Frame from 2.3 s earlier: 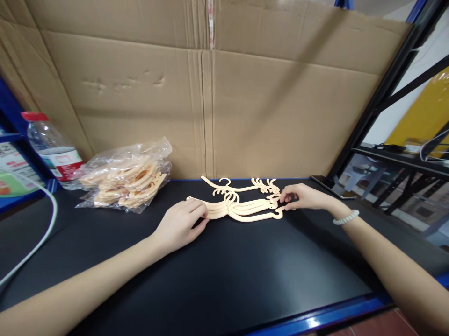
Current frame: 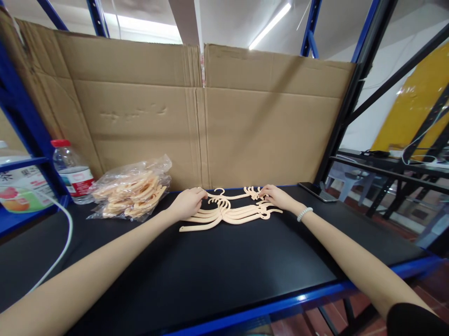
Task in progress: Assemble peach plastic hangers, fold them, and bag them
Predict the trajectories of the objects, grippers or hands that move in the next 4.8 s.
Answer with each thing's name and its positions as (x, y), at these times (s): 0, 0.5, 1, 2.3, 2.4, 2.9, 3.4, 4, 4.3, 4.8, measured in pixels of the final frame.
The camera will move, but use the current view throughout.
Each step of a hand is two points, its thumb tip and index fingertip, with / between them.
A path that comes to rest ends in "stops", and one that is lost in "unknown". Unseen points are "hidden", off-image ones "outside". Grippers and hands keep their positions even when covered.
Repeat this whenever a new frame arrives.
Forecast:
peach plastic hanger: (221, 196) (223, 194) (219, 181) (217, 208) (216, 208) (215, 210) (215, 212) (217, 210) (218, 212) (215, 207)
peach hanger end piece: hidden hidden (273, 178) (259, 189) (261, 189) (255, 195) (254, 196) (254, 198) (256, 197) (259, 192)
left hand: (199, 199)/(206, 200) (214, 195)/(215, 189) (202, 187)/(202, 188) (199, 222)/(206, 219) stops
right hand: (266, 198)/(259, 199) (266, 196)/(261, 198) (275, 178)/(272, 179) (254, 202)/(256, 200) (254, 201)/(257, 200) (252, 207)/(254, 208) (250, 209)/(252, 210) (250, 210)/(254, 208) (250, 210)/(255, 208) (250, 207)/(256, 205)

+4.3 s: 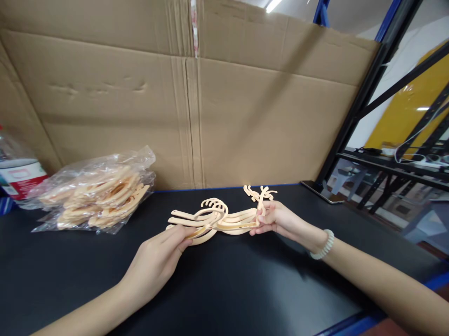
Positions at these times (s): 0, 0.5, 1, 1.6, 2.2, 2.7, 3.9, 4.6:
peach plastic hanger: (215, 224) (211, 218) (202, 209) (204, 213) (223, 230) (220, 223) stops
peach hanger end piece: (261, 203) (266, 196) (267, 192) (271, 209) (278, 217) stops
left hand: (189, 241)/(198, 234) (190, 239)/(198, 230) (188, 234)/(195, 222) (188, 236)/(189, 232) (193, 249)/(198, 253) (189, 245)/(197, 234) (195, 259)/(205, 259) (194, 258)/(205, 260)
right hand: (255, 220)/(261, 216) (255, 216)/(262, 213) (258, 208)/(253, 202) (272, 213)/(266, 209) (276, 221)/(278, 219) (271, 218)/(276, 216) (269, 200)/(276, 206) (279, 196)/(271, 195)

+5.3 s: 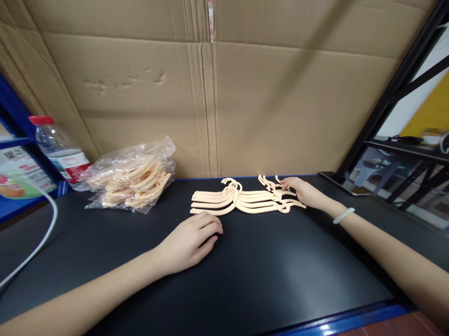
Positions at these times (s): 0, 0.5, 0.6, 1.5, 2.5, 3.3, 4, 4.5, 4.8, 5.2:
peach plastic hanger: (235, 205) (235, 205) (235, 205) (235, 205) (232, 204) (255, 197) (264, 201) (266, 203) (262, 210) (262, 208)
peach hanger end piece: (290, 204) (290, 204) (290, 204) (290, 204) (287, 200) (308, 209) (312, 210) (310, 206) (311, 206) (312, 210)
peach hanger end piece: (282, 182) (282, 176) (285, 172) (222, 219) (191, 203) (187, 196) (191, 204) (191, 206) (192, 214) (188, 211)
left hand: (215, 236)/(224, 237) (214, 236)/(223, 238) (214, 237)/(223, 239) (224, 217)/(222, 224) (203, 206)/(196, 216) (204, 206)/(198, 210) (208, 218)/(205, 220) (207, 222)/(203, 222) (211, 226)/(205, 227) (207, 225)/(201, 226)
right hand: (297, 191)/(282, 192) (297, 187)/(279, 181) (296, 183)/(280, 176) (247, 256)/(227, 231) (243, 209)/(242, 207) (256, 200)/(252, 196) (264, 203)/(262, 206) (265, 206)/(262, 206) (264, 212)/(260, 213) (264, 209)/(260, 211)

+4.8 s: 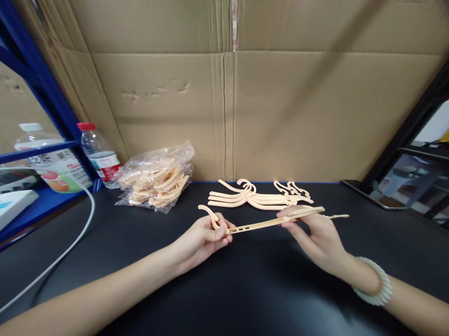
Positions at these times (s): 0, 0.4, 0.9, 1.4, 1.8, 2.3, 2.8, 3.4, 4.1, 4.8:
peach plastic hanger: (286, 218) (286, 216) (286, 220) (287, 219) (284, 211) (271, 213) (255, 224) (254, 219) stops
peach hanger end piece: (338, 217) (342, 223) (342, 221) (348, 231) (350, 242) (338, 230) (332, 233) stops
peach hanger end piece: (213, 217) (210, 213) (213, 216) (209, 215) (206, 219) (203, 241) (185, 244) (186, 232) stops
left hand: (232, 230)/(225, 230) (229, 230)/(222, 229) (236, 236)/(224, 233) (235, 232)/(221, 229) (232, 223)/(225, 224) (258, 310)/(279, 283) (253, 285)/(251, 238) (250, 289)/(262, 248) (249, 284)/(261, 253) (245, 279)/(267, 266)
right hand: (286, 220)/(282, 221) (287, 217)/(281, 218) (286, 221)/(281, 224) (285, 221)/(283, 220) (284, 212)/(290, 203) (272, 214)/(276, 186) (270, 233)/(260, 217) (304, 217)/(298, 213) (306, 229)/(307, 232) (311, 192)/(309, 194)

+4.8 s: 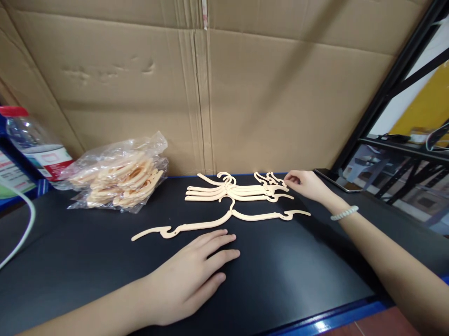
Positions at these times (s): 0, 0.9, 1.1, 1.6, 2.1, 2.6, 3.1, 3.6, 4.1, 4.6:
peach plastic hanger: (227, 195) (227, 195) (227, 195) (227, 195) (227, 195) (227, 195) (227, 195) (231, 185) (254, 176) (250, 178)
peach hanger end piece: (279, 180) (280, 181) (280, 181) (282, 175) (227, 209) (210, 229) (196, 226) (169, 209) (151, 192) (152, 192)
right hand: (286, 182)/(285, 184) (291, 186)/(286, 187) (295, 185)/(289, 185) (295, 173)/(290, 173) (251, 201)/(250, 201) (242, 216)/(241, 211) (259, 201)/(259, 202) (266, 194)/(264, 189) (269, 188)/(272, 188) (269, 189)/(271, 189)

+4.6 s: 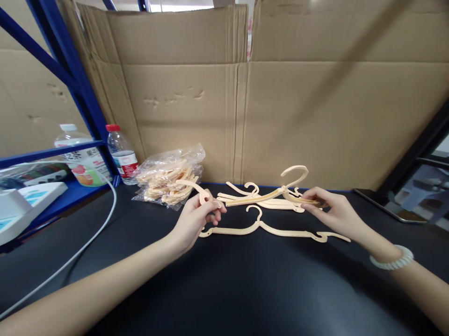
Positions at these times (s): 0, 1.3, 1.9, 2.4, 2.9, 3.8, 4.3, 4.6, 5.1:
peach plastic hanger: (283, 189) (287, 197) (288, 197) (286, 203) (275, 195) (260, 210) (259, 221) (261, 220) (262, 217)
peach hanger end piece: (201, 192) (211, 199) (212, 201) (211, 201) (204, 200) (197, 229) (197, 226) (198, 224) (204, 213)
left hand: (223, 203)/(212, 207) (228, 211)/(226, 210) (228, 217)/(223, 217) (230, 215)/(220, 215) (224, 213)/(213, 209) (255, 305)/(277, 294) (252, 291)/(265, 270) (253, 289)/(265, 265) (252, 285)/(266, 261)
right hand: (302, 203)/(304, 203) (304, 204)/(304, 204) (305, 204)/(305, 203) (305, 205)/(305, 205) (301, 208)/(300, 207) (290, 229)/(296, 234) (297, 243)/(298, 243) (296, 240)/(289, 231) (300, 234)/(299, 233)

